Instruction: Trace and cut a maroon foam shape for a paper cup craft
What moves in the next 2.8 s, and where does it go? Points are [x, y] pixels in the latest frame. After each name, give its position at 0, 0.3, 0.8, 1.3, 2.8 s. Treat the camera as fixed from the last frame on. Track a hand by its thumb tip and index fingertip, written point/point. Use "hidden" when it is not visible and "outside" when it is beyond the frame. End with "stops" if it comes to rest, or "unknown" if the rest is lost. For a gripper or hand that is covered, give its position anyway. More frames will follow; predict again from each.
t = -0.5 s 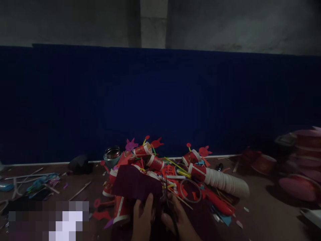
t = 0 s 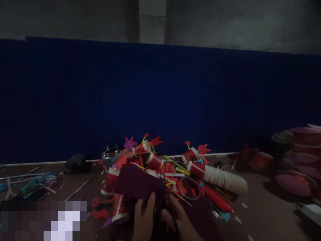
black-handled scissors: [167, 202] [167, 203] [168, 203] [168, 203] [166, 214]
maroon foam strip: [139, 182] [138, 183] [139, 184] [139, 185] [142, 174]
left hand: [155, 211]/[152, 199] [155, 206]/[150, 201] [158, 212]/[153, 201] [159, 207]/[153, 201] [147, 194]/[145, 190]
right hand: [163, 211]/[157, 191] [163, 211]/[157, 194] [163, 209]/[158, 198] [164, 207]/[158, 196] [157, 228]/[160, 220]

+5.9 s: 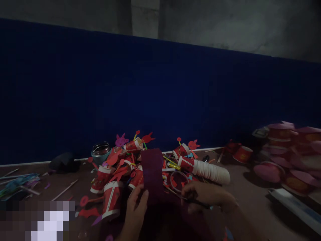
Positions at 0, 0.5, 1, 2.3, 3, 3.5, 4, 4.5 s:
black-handled scissors: [192, 200] [189, 203] [189, 203] [185, 206] [181, 208] [180, 205] [178, 209] [171, 198]
maroon foam strip: [152, 172] [162, 177] [162, 177] [162, 181] [162, 181] [157, 182] [160, 183] [159, 178]
left hand: [147, 189]/[146, 186] [153, 192]/[152, 188] [154, 197]/[150, 186] [157, 204]/[157, 193] [156, 208]/[157, 198] [156, 206]/[153, 202] [157, 213]/[157, 204] [163, 212]/[166, 205]
right hand: [190, 215]/[184, 206] [186, 221]/[181, 210] [187, 221]/[182, 211] [185, 226]/[179, 218] [181, 229]/[175, 220] [178, 223]/[173, 217] [178, 232]/[172, 220] [171, 216]/[166, 209]

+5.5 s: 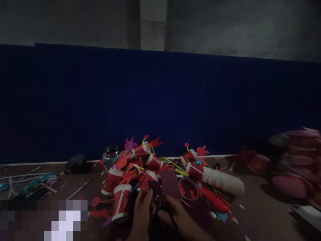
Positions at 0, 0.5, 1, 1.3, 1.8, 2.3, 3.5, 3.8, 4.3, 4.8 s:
left hand: [153, 189]/[149, 194] [157, 192]/[153, 196] [157, 193]/[156, 191] [158, 194]/[158, 193] [158, 194]/[157, 195] unknown
right hand: [159, 214]/[157, 208] [159, 211]/[159, 208] [158, 215]/[160, 210] [158, 215]/[159, 210] [158, 212]/[160, 211] [159, 212]/[160, 212] [159, 211]/[162, 214] [160, 214]/[162, 215] stops

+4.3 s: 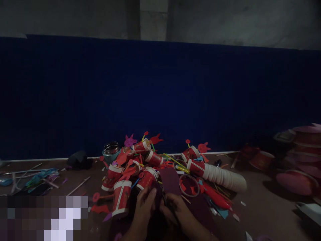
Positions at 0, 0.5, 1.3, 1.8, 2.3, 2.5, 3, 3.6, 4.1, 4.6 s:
right hand: [159, 208]/[163, 209] [159, 210]/[165, 210] [160, 208]/[166, 209] [162, 213]/[165, 210] [162, 214]/[164, 210] [161, 212]/[165, 211] [161, 212]/[165, 211] [161, 215]/[164, 211] [160, 216]/[166, 212] [160, 217]/[165, 213]

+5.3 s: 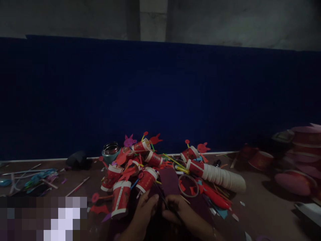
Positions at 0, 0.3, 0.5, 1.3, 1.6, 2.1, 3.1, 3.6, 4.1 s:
left hand: [160, 194]/[158, 197] [160, 192]/[159, 196] [159, 192]/[160, 194] [157, 192]/[158, 193] [158, 191]/[159, 194] [159, 193]/[157, 198] [158, 191]/[153, 201] [158, 191]/[153, 201] [159, 192]/[158, 198]
right hand: [160, 217]/[165, 213] [161, 213]/[165, 212] [161, 210]/[167, 211] [160, 215]/[166, 212] [160, 212]/[166, 210] [161, 217]/[166, 211] [162, 213]/[164, 208] [163, 209]/[163, 194] [163, 212]/[161, 196]

